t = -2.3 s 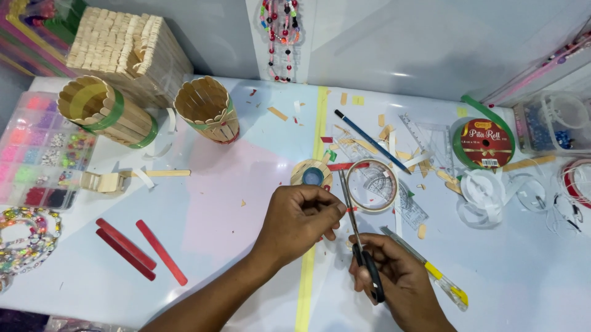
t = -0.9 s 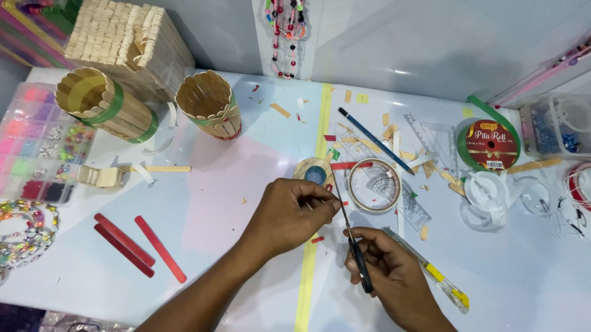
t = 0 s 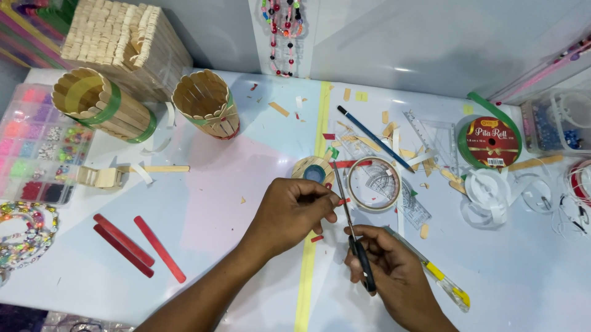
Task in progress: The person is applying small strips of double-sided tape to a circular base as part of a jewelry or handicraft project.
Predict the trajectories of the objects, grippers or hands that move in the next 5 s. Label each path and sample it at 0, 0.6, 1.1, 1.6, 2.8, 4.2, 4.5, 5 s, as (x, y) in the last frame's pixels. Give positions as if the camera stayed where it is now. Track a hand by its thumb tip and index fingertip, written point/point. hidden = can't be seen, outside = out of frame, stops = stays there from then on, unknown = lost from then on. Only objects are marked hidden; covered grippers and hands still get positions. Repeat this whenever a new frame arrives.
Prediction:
black-handled scissors: (355, 240) (356, 247) (357, 256) (372, 237) (384, 196) (371, 213) (359, 233) (356, 230)
small red ribbon piece: (343, 201) (347, 209) (350, 218) (351, 212) (363, 221) (347, 202) (337, 192) (339, 195)
left hand: (335, 199)/(340, 207) (334, 215)/(343, 218) (337, 225)/(341, 229) (351, 209)/(350, 217) (361, 224)/(364, 224) (343, 206)/(342, 209) (332, 194)/(335, 199) (338, 202)/(338, 204)
right hand: (351, 258)/(346, 231) (353, 264)/(345, 241) (355, 273)/(346, 251) (360, 259)/(365, 229) (367, 230)/(381, 196) (357, 235)/(362, 205) (350, 257)/(350, 228) (348, 252)/(346, 226)

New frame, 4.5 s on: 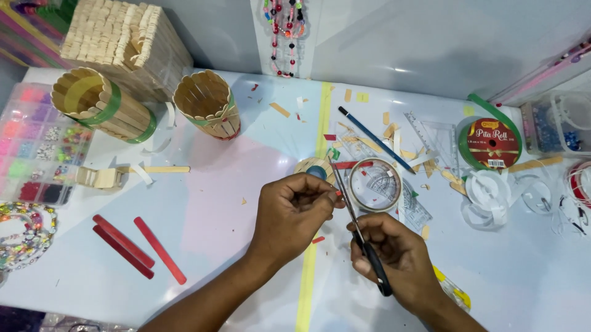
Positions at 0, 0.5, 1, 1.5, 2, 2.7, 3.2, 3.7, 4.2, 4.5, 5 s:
black-handled scissors: (360, 234) (357, 232) (357, 229) (354, 228) (358, 233) (408, 194) (392, 182) (383, 182) (380, 180) (381, 214) (368, 232)
small red ribbon piece: (339, 194) (340, 196) (340, 197) (339, 199) (341, 198) (344, 190) (362, 209) (360, 213) (356, 207) (349, 199) (346, 195)
left hand: (333, 196)/(337, 201) (339, 203)/(339, 205) (335, 204)/(340, 206) (334, 203)/(339, 206) (333, 203)/(338, 204) (340, 193)/(341, 196) (358, 211)/(359, 214) (359, 217)/(358, 221) (351, 213)/(354, 214) (346, 201)/(346, 205) (342, 196)/(343, 200)
right hand: (351, 258)/(351, 230) (349, 253)/(347, 227) (349, 250)/(346, 226) (348, 252)/(347, 224) (351, 255)/(346, 228) (387, 229)/(399, 194) (366, 215)/(383, 182) (363, 220)/(377, 185) (360, 217)/(374, 181) (372, 238)/(367, 208) (362, 258)/(358, 225)

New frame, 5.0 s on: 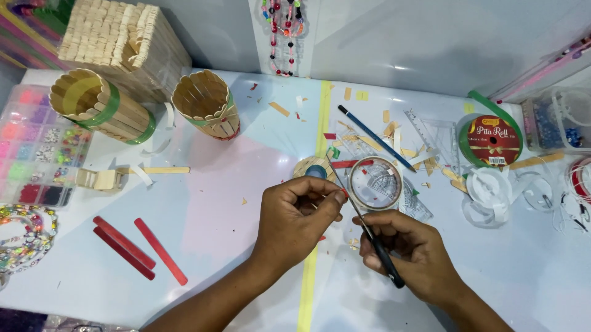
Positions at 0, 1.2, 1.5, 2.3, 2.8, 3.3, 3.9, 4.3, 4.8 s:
black-handled scissors: (368, 231) (368, 241) (371, 245) (370, 247) (370, 248) (368, 247) (373, 247) (373, 245) (373, 255)
small red ribbon piece: (345, 194) (343, 202) (343, 206) (341, 208) (342, 211) (341, 210) (345, 209) (346, 206) (328, 181)
left hand: (341, 196)/(342, 199) (346, 204)/(351, 200) (346, 209)/(348, 206) (345, 212)/(350, 209) (344, 213)/(352, 213) (344, 213)/(349, 212) (347, 212)/(352, 210) (346, 207)/(350, 203) (322, 180)/(328, 178)
right hand: (362, 257)/(357, 224) (365, 270)/(353, 234) (367, 273)/(351, 239) (370, 275)/(350, 241) (372, 278)/(350, 242) (365, 273)/(351, 240) (371, 276)/(351, 240) (376, 271)/(350, 238) (374, 285)/(348, 246)

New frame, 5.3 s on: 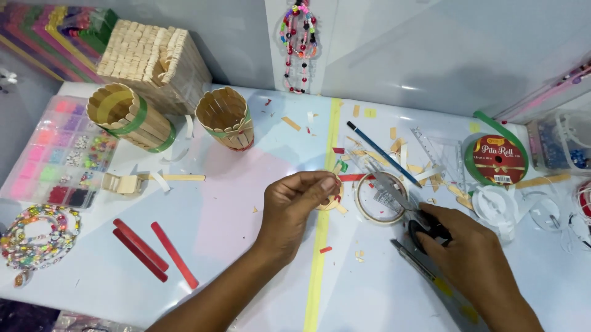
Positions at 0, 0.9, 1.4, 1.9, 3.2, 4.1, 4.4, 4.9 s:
black-handled scissors: (411, 210) (386, 182) stops
small red ribbon piece: (335, 182) (357, 199) (362, 207) (362, 206) (362, 212) (363, 210) (364, 210) (349, 193)
left hand: (331, 183)/(335, 178) (354, 201)/(358, 197) (360, 206)/(361, 205) (359, 206)/(361, 205) (357, 211)/(358, 214) (360, 212)/(360, 211) (359, 210)/(359, 209) (345, 193)/(346, 197)
right hand: (420, 239)/(421, 205) (373, 214)/(368, 209) (367, 211)/(364, 214) (369, 212)/(366, 214) (369, 217)/(370, 221) (367, 216)/(370, 222) (370, 215)/(376, 223) (395, 250)/(411, 250)

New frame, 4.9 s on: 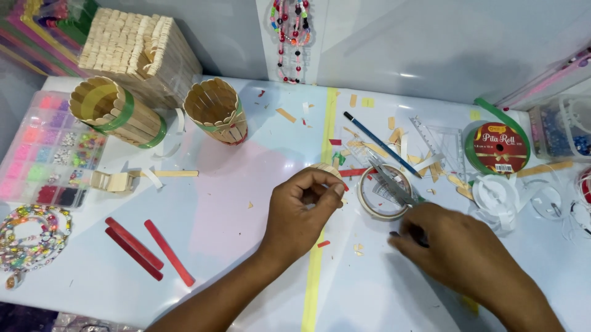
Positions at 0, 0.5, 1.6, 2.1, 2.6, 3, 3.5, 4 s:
yellow utility knife: (467, 301) (401, 253) (363, 205) (364, 205) (402, 223) (415, 202) (404, 187) (394, 174)
small red ribbon piece: (344, 187) (349, 194) (355, 204) (359, 207) (344, 190) (335, 177) stops
left hand: (341, 187)/(342, 191) (343, 195)/(343, 197) (349, 201)/(355, 207) (353, 206)/(359, 209) (339, 189)/(345, 193) (327, 178)/(336, 183) (325, 177)/(334, 180) (328, 178)/(334, 186)
right hand: (393, 243)/(409, 243) (396, 261)/(401, 254) (381, 224)/(377, 197) (372, 226)/(374, 211) (400, 200)/(392, 185) (408, 190)/(397, 165) (399, 199)/(389, 164) (401, 190)/(392, 166)

